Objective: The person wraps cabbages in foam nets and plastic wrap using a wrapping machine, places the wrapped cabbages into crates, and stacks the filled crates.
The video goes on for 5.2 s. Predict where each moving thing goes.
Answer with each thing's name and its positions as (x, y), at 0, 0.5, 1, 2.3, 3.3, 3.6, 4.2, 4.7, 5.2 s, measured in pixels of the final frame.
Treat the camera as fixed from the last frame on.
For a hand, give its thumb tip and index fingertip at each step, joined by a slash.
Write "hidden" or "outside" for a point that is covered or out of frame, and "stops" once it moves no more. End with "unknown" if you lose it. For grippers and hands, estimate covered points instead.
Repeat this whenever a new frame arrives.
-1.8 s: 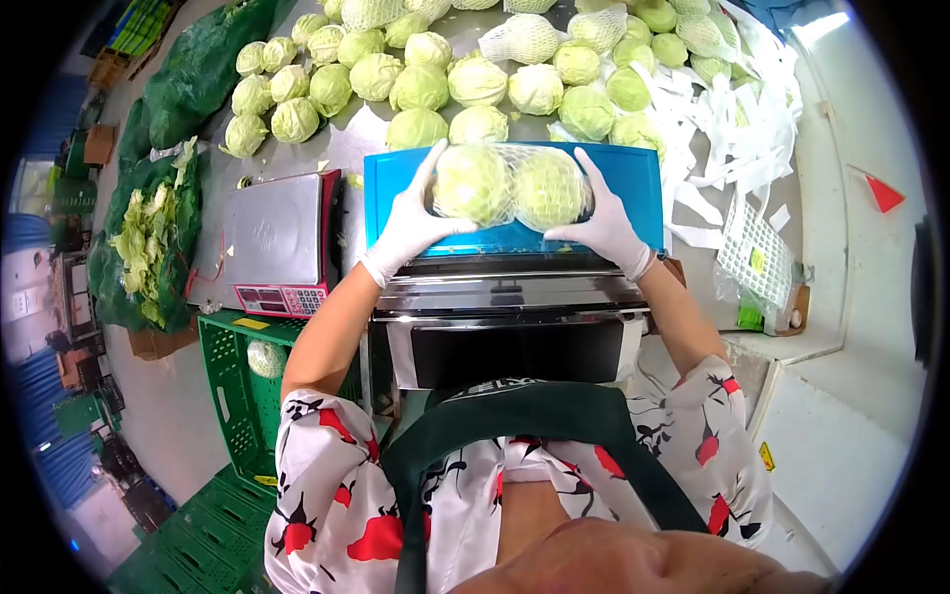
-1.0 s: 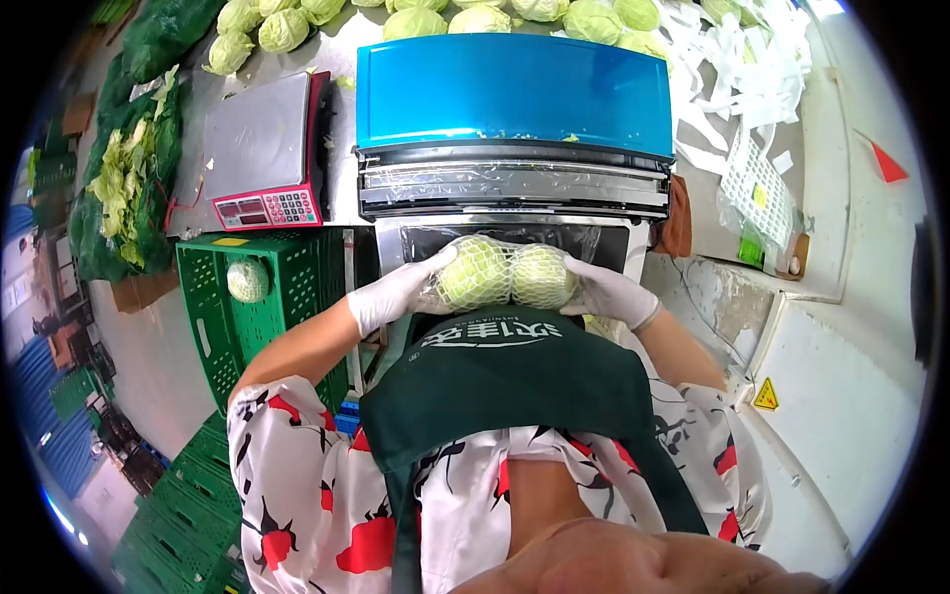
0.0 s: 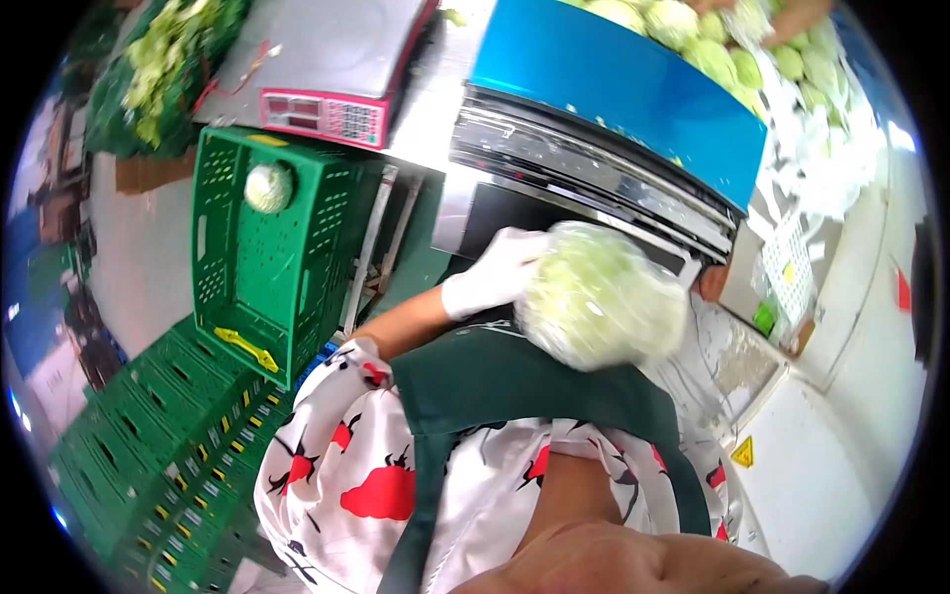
pair of cabbages in foam net: (600, 297) (605, 230) (253, 195) (284, 167) stops
cabbage in foam net: outside outside outside outside (661, 85) (661, 85) (657, 74) (574, 265) (564, 256)
left hand: (558, 270)/(573, 257) (467, 236)/(486, 184) (239, 193)/(254, 188) outside (516, 135)/(495, 70) (515, 129)/(512, 88) (647, 111)/(650, 24) (575, 234)/(560, 263) (498, 253)/(509, 237)
right hand: (611, 281)/(613, 271) (590, 247)/(592, 213) (361, 215)/(368, 189) outside (694, 201)/(729, 207) (694, 208)/(694, 197) (677, 115)/(702, 53) (619, 262)/(593, 265) (636, 297)/(628, 304)

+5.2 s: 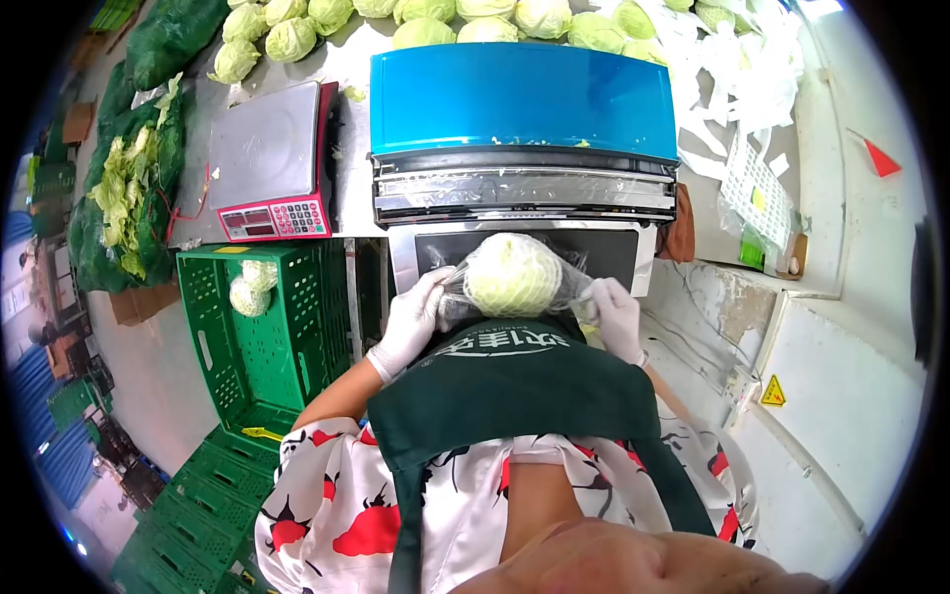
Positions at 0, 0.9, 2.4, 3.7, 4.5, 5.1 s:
cabbage in foam net: (512, 276) (473, 319) (287, 373) stops
cabbage in foam net: outside outside (357, 71) (238, 140) stops
cabbage in foam net: outside outside outside (568, 88) (539, 86) (539, 86)
left hand: (444, 295)/(450, 277) (439, 270)/(495, 266) (312, 32)/(337, 38) (547, 96)/(509, 25) (418, 198)/(364, 158) (489, 130)/(429, 9)
right hand: (589, 289)/(583, 298) (533, 227)/(535, 207) outside (580, 62)/(558, 64) (619, 177)/(629, 167) (638, 110)/(650, 35)

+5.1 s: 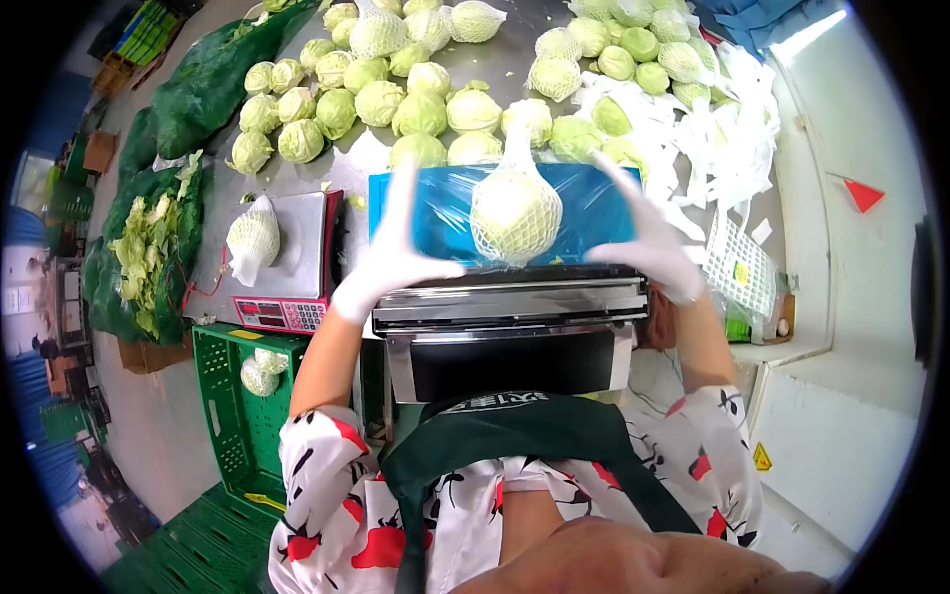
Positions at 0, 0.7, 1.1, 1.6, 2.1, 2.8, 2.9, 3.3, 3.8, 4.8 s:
cabbage in foam net: (515, 212) (510, 386) (503, 382) (505, 398) (432, 407) (274, 421) (262, 421) stops
pair of cabbages in foam net: (555, 65) (555, 65) (555, 65) (555, 65) (555, 65) (555, 65) (555, 65) (557, 71) (548, 80) (508, 229)
left hand: (464, 272)/(412, 157) (492, 379)/(498, 393) (438, 398)/(444, 377) (467, 415)/(467, 408) (369, 393)/(388, 367) (208, 395)/(211, 393) (196, 342)/(191, 337) (464, 66)/(469, 66) (566, 93)/(529, 78) (443, 261)/(424, 198)
right hand: (592, 246)/(606, 165) (531, 368)/(512, 377) (568, 399)/(564, 402) (493, 413)/(492, 412) (428, 353)/(427, 322) (557, 79)/(572, 82) (551, 70)/(574, 73) (540, 38)/(565, 23) (538, 53)/(563, 52) (558, 247)/(602, 211)

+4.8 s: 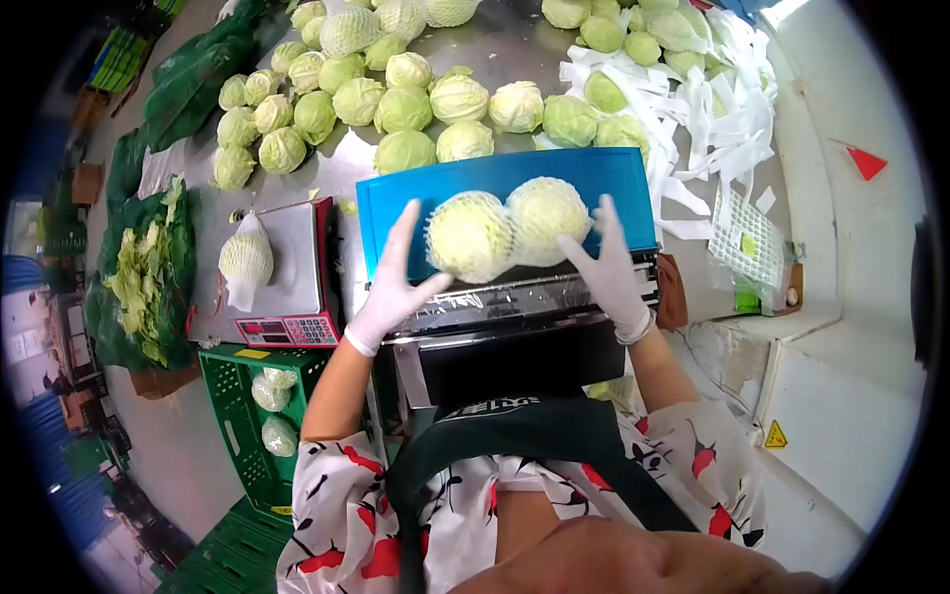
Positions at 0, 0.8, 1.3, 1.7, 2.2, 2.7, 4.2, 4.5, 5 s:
pair of cabbages in foam net: (508, 229) (504, 236) (506, 225) (521, 387) (522, 371) (528, 397) (297, 411) (303, 402) (296, 406)
left hand: (443, 272)/(415, 207) (436, 310)/(359, 214) (462, 248)/(433, 208) (465, 383)/(479, 382) (448, 397)/(447, 377) (484, 414)/(489, 408) (283, 416)/(285, 407) (294, 410)/(301, 400) (265, 389)/(247, 391)
right hand: (563, 244)/(606, 201) (639, 248)/(648, 192) (551, 221)/(556, 193) (569, 376)/(566, 377) (592, 390)/(591, 378) (569, 392)/(573, 395) (340, 388)/(337, 389) (360, 381)/(357, 386) (359, 106)/(396, 71)

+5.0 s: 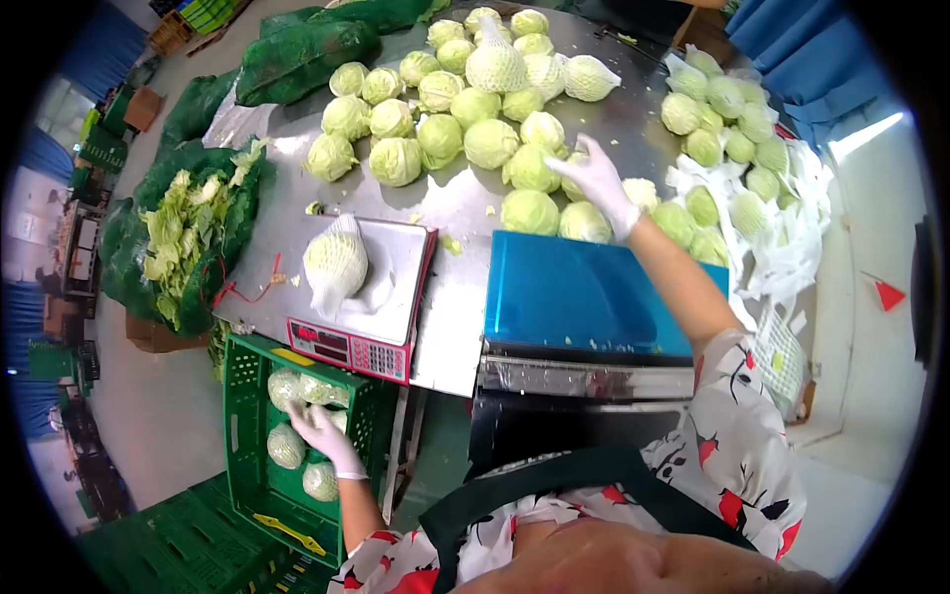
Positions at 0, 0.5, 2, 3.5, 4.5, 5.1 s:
cabbage in foam net: (496, 68) (489, 61) (644, 321) (584, 460) (602, 492) (499, 511)
left hand: (315, 405)/(289, 401) (392, 397)/(378, 374) (516, 386)/(502, 349) (566, 450)/(566, 456) (583, 465)/(575, 481) (466, 442)/(476, 430)
right hand: (546, 162)/(571, 138) (477, 48)/(492, 30) (692, 384)/(723, 374) (622, 448)/(593, 452) (586, 447)/(578, 451) (455, 483)/(438, 457)

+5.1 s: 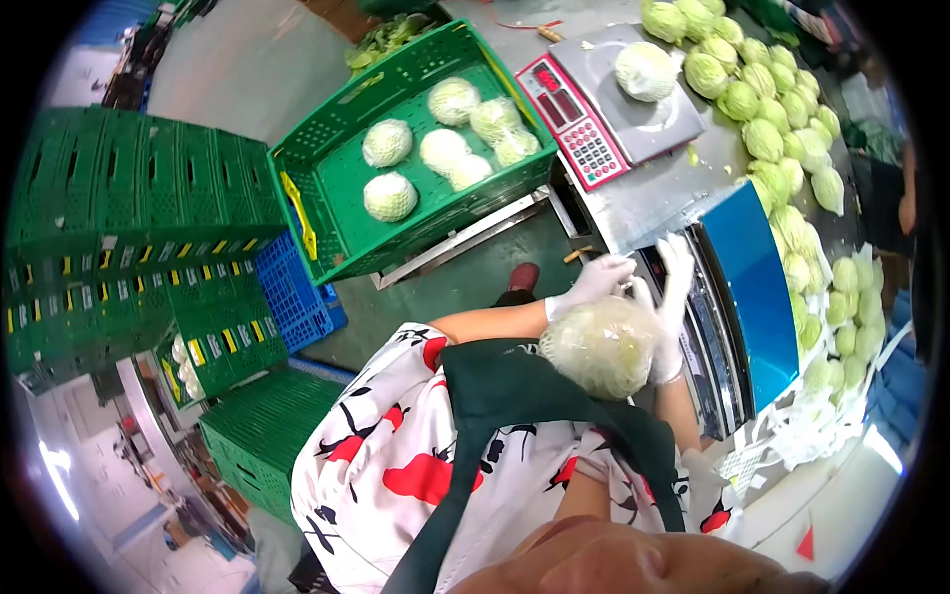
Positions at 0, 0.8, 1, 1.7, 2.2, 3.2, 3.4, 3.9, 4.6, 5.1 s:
cabbage in foam net: (600, 345) (344, 162) (488, 197) stops
pair of cabbages in foam net: hidden (806, 248) (806, 248) (809, 257) (807, 308) (774, 327) (774, 327) (764, 339) (663, 371) (614, 381)
left hand: (632, 266)/(639, 267) (310, 167)/(332, 157) (602, 83)/(603, 74) (805, 258)/(808, 226) (790, 310)/(814, 263) (727, 332)/(745, 330) (752, 307)/(803, 274) (759, 312)/(755, 290) (628, 340)/(647, 319) (602, 348)/(601, 353)
right hand: (638, 278)/(666, 242) (722, 285)/(733, 275) (821, 312)/(824, 314) (812, 270)/(815, 271) (813, 334)/(822, 326) (753, 445)/(756, 434) (781, 383)/(818, 367) (773, 372)/(766, 360) (665, 427)/(666, 416) (609, 420)/(606, 424)

